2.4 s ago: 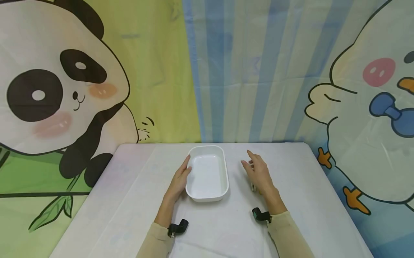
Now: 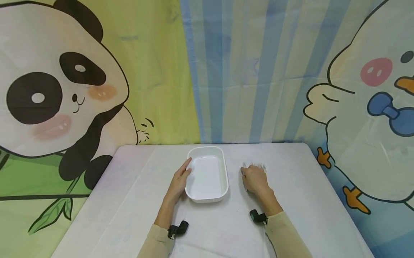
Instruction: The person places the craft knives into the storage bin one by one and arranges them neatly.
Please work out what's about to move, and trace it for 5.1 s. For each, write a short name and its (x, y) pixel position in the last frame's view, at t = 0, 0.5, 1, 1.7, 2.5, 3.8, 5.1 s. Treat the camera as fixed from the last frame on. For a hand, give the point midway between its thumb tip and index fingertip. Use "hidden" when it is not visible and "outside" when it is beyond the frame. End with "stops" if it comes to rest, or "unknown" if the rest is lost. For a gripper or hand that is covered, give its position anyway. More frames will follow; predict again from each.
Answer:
silver craft knife: (246, 177) (244, 176) (243, 170) (237, 167) (225, 165) (210, 165) (200, 171)
right hand: (241, 174) (240, 170) (240, 161) (232, 161) (221, 159) (205, 162) (195, 167)

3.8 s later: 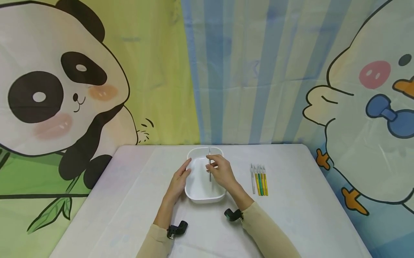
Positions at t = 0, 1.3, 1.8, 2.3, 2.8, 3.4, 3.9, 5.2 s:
silver craft knife: (210, 166) (200, 172) (200, 175) (198, 177) (199, 179) stops
right hand: (205, 162) (195, 167) (194, 171) (193, 174) (192, 178) (191, 179) (191, 180) (212, 157)

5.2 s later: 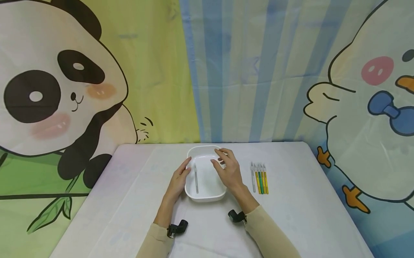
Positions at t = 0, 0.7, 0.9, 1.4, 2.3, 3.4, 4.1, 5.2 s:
silver craft knife: (253, 178) (253, 178) (253, 178) (253, 178) (253, 178) (253, 178) (253, 178) (244, 177)
right hand: (211, 156) (227, 154) (229, 154) (236, 153) (241, 155) (245, 161) (244, 165) (238, 172)

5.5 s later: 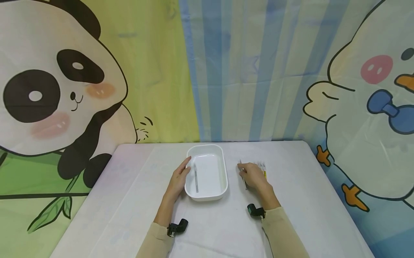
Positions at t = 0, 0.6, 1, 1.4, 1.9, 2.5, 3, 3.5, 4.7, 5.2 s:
silver craft knife: (243, 176) (243, 172) (242, 168) (241, 166) (235, 162) (224, 160) (214, 163) (209, 163) (203, 168) (203, 171)
right hand: (238, 170) (237, 165) (237, 160) (236, 158) (230, 156) (219, 156) (210, 158) (203, 158) (198, 164) (197, 167)

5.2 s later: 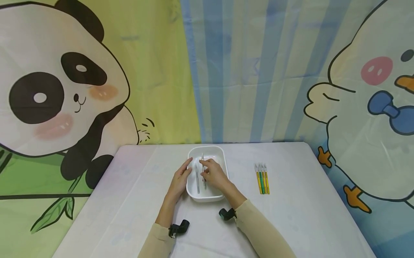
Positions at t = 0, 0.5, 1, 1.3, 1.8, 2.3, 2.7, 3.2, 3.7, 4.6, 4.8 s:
silver craft knife: (204, 172) (203, 175) (202, 176) (201, 177) (201, 178) stops
right hand: (198, 168) (197, 173) (197, 175) (197, 176) (196, 177) (195, 177) (196, 177) (195, 178) (194, 171) (199, 158) (202, 157)

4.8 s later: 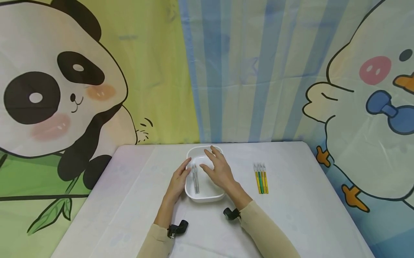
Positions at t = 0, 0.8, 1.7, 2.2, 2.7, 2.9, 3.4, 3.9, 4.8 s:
right hand: (201, 157) (221, 155) (236, 152) (240, 152) (244, 153) (246, 153) (249, 156) (250, 161) (250, 166)

